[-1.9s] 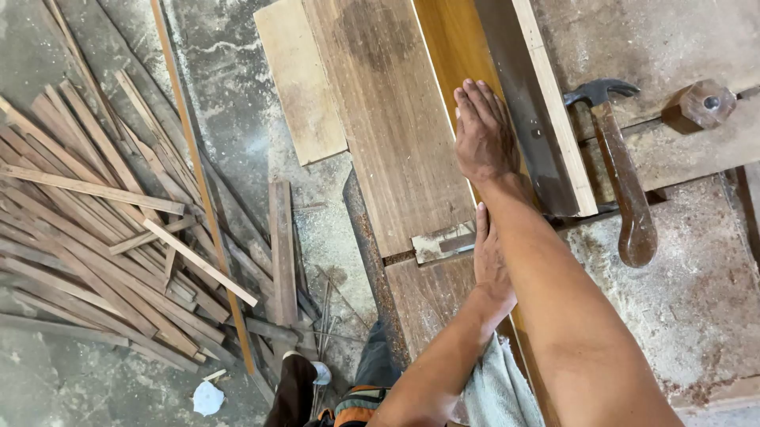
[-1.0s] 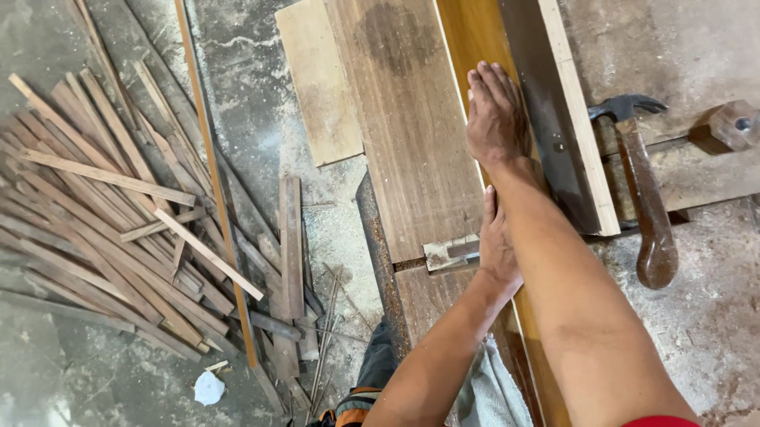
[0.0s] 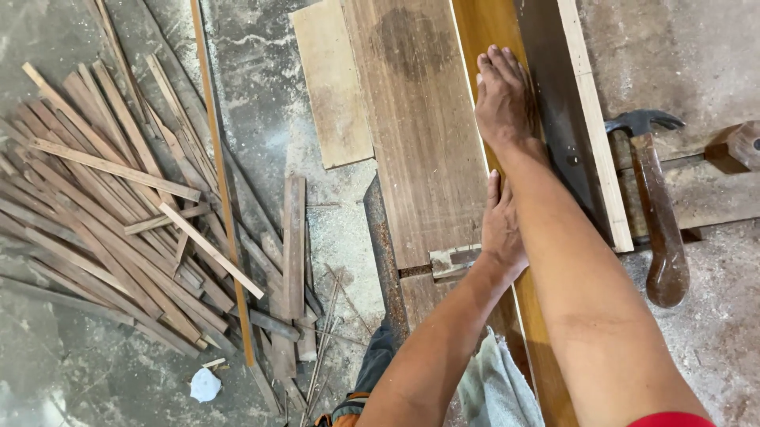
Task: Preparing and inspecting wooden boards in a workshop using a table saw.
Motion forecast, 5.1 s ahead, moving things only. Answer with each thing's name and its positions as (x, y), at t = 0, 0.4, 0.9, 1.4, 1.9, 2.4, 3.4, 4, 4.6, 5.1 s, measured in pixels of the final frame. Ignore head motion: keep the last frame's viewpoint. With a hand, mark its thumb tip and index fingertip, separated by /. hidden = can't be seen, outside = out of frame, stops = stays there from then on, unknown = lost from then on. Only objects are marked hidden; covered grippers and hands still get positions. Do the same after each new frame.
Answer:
long golden-brown wooden board: (513, 196) (517, 206) (529, 201) (529, 243) (527, 247) (525, 230) (523, 202) (526, 181) (523, 158) (517, 147)
left hand: (553, 221)/(546, 174) (554, 219)/(545, 163) (529, 186)/(527, 145) (530, 160)/(520, 123) (527, 143)/(518, 104) (522, 119)/(513, 82) (517, 80)/(509, 45) (516, 59)/(508, 25) (515, 42)/(506, 8) (510, 24)/outside
right hand: (485, 77)/(484, 55) (482, 77)/(487, 58) (507, 200)/(513, 172) (527, 326)/(533, 301) (528, 327)/(527, 301) (524, 304)/(520, 276) (524, 267)/(520, 236) (520, 236)/(520, 212) (516, 217)/(515, 198) (511, 198)/(512, 177)

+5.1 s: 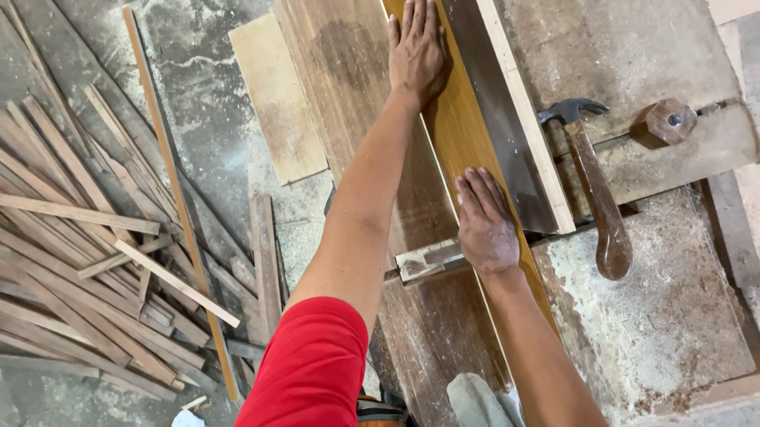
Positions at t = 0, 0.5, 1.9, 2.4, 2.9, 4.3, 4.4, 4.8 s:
long golden-brown wooden board: (463, 148) (462, 133) (458, 101) (457, 97) (442, 88) (454, 105) (453, 104) (451, 97)
right hand: (464, 199)/(462, 179) (463, 186)/(461, 167) (461, 153)/(457, 131) (459, 144)/(454, 125) (446, 136)/(445, 115) (433, 87)/(431, 72) (430, 84)/(429, 68) (429, 76)/(427, 59)

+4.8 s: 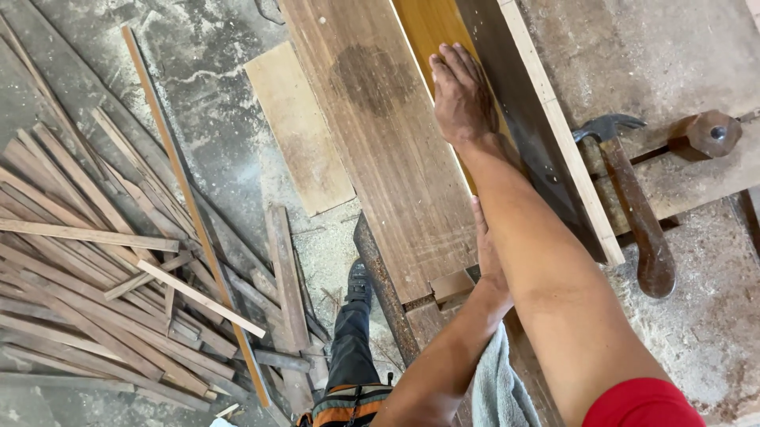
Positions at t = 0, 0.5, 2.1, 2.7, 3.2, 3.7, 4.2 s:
long golden-brown wooden board: (463, 95) (460, 94) (540, 216) (546, 240) (539, 231) (534, 223) (533, 215)
left hand: (545, 237)/(533, 198) (544, 229)/(528, 190) (524, 165)/(513, 129) (535, 150)/(522, 113) (525, 136)/(512, 100) (516, 123)/(502, 87) (508, 108)/(494, 73)
right hand: (439, 74)/(435, 55) (433, 65)/(428, 47) (520, 232)/(527, 209) (550, 348)/(565, 322) (545, 336)/(559, 309) (550, 349)/(562, 321) (547, 331)/(557, 304)

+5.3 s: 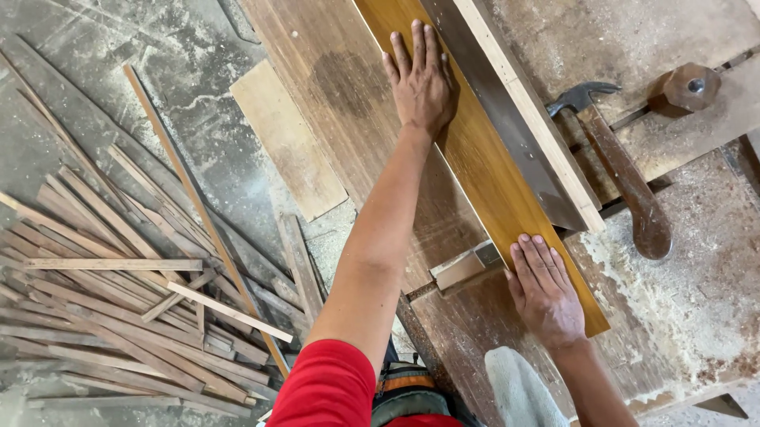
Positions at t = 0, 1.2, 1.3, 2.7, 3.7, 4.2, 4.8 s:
long golden-brown wooden board: (477, 160) (472, 139) (469, 135) (453, 106) (444, 95) (439, 89) (444, 79)
left hand: (442, 58)/(425, 27) (426, 27)/(415, 3) (425, 24)/outside outside outside outside (414, 46)/outside
right hand: (508, 272)/(515, 245) (496, 237)/(502, 212) (493, 232)/(499, 207) (474, 190)/(478, 167) (461, 168)/(465, 144) (456, 163)/(462, 140) (456, 153)/(461, 126)

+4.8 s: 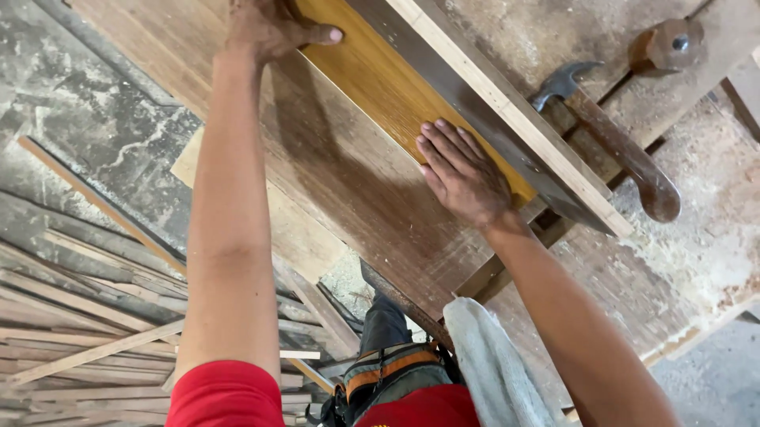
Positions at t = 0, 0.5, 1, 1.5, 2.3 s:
long golden-brown wooden board: (386, 85) (369, 75) (362, 69) (355, 56) (356, 49)
left hand: (339, 51)/outside (323, 18)/outside outside outside outside
right hand: (424, 170)/(421, 137) (411, 159)/(408, 124) (398, 148)/(393, 115) (388, 134)/(383, 102) (382, 119)/(377, 84)

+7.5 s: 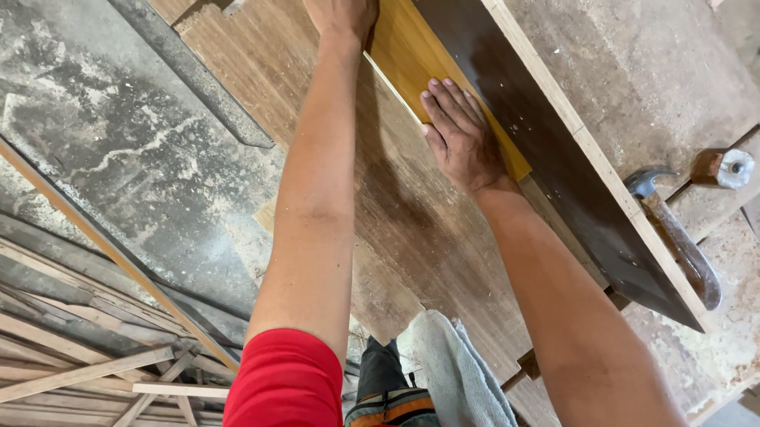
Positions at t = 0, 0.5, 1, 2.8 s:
long golden-brown wooden board: (410, 53) (403, 46) (395, 33) (402, 303)
right hand: (424, 127)/(423, 92) (416, 121)/(417, 84) (414, 110)/(414, 73) (414, 380)/(416, 351)

